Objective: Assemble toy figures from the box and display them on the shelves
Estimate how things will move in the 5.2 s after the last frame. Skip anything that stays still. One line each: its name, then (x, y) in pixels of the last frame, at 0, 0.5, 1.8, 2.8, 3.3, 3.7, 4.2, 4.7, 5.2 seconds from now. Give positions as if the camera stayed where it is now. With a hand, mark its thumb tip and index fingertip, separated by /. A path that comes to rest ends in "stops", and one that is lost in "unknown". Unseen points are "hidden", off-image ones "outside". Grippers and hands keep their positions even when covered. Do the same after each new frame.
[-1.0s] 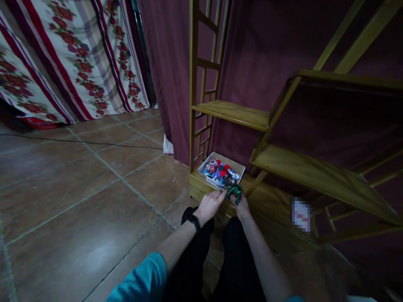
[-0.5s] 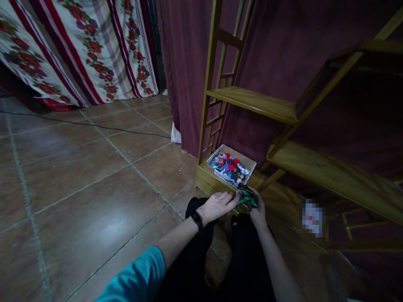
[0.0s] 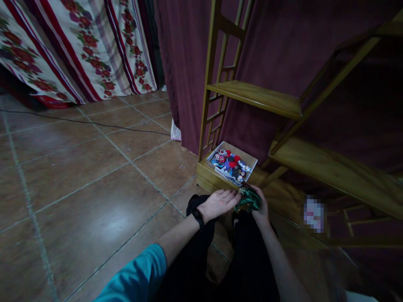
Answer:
dark green toy figure: (249, 198) (238, 177) (235, 180) (239, 179) (240, 179) (239, 178) stops
left hand: (232, 202)/(242, 196) (231, 188)/(231, 186) (230, 186)/(229, 188) (235, 189)/(229, 183) (236, 190)/(231, 184) (236, 189)/(230, 184) stops
right hand: (249, 198)/(250, 188) (241, 191)/(241, 186) (242, 189)/(242, 187) (241, 190)/(241, 186) (239, 190)/(239, 187) stops

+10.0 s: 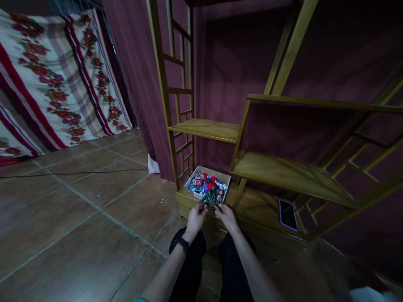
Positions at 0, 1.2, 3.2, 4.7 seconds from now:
dark green toy figure: (211, 199) (210, 197) (222, 210) (210, 203)
left hand: (208, 210)/(207, 204) (207, 207)/(206, 206) (208, 220)/(216, 210) (209, 210)/(209, 212)

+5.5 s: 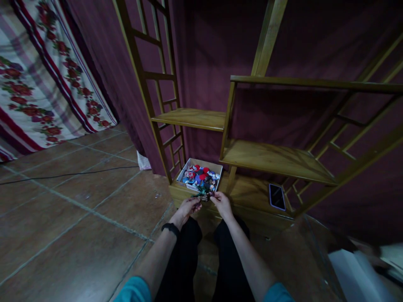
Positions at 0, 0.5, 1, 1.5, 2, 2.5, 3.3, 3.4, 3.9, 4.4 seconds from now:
dark green toy figure: (203, 192) (204, 192) (204, 193) (204, 193) (203, 192) (203, 189) (212, 190) (213, 191) stops
left hand: (201, 200)/(201, 202) (201, 200)/(200, 202) (201, 199)/(201, 201) (201, 198)/(200, 200) (201, 198)/(201, 199) (201, 198)/(199, 196) (208, 205)/(209, 200) (208, 207)/(209, 200) (205, 209)/(210, 196) (206, 209)/(209, 201)

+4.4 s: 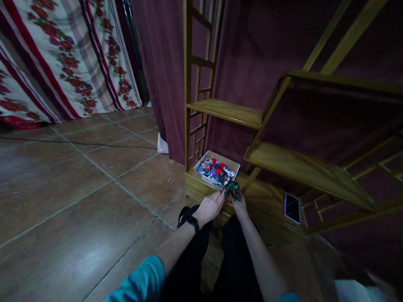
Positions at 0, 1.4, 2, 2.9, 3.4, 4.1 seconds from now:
dark green toy figure: (232, 190) (246, 222) (230, 192) (224, 184) (226, 184) (227, 182)
left hand: (224, 202)/(227, 195) (230, 232)/(240, 224) (227, 205)/(225, 200) (222, 193)/(219, 193) (224, 194)/(220, 191) (221, 192)/(221, 189)
right hand: (229, 195)/(231, 191) (243, 218)/(244, 209) (236, 208)/(236, 201) (228, 196)/(229, 194) (226, 194)/(228, 191) (227, 192)/(226, 190)

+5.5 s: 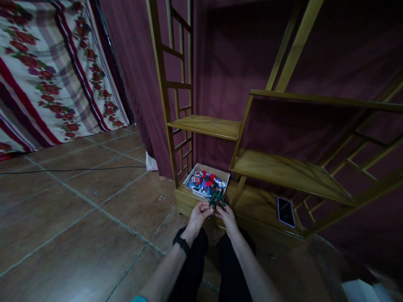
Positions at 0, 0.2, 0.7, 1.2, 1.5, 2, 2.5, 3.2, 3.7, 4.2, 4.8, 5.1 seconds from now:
dark green toy figure: (217, 199) (216, 198) (218, 201) (220, 201) (223, 204) (224, 209) (223, 212) (213, 199) (213, 198) (211, 198) (214, 199) (219, 203)
left hand: (213, 210)/(208, 206) (213, 210)/(208, 206) (215, 212)/(211, 209) (216, 215)/(217, 212) (214, 217)/(218, 211) (211, 220)/(218, 212) (212, 222)/(218, 215) (208, 211)/(210, 204) (208, 211)/(209, 204) (209, 209)/(208, 206) (210, 214)/(209, 207) (216, 218)/(214, 211)

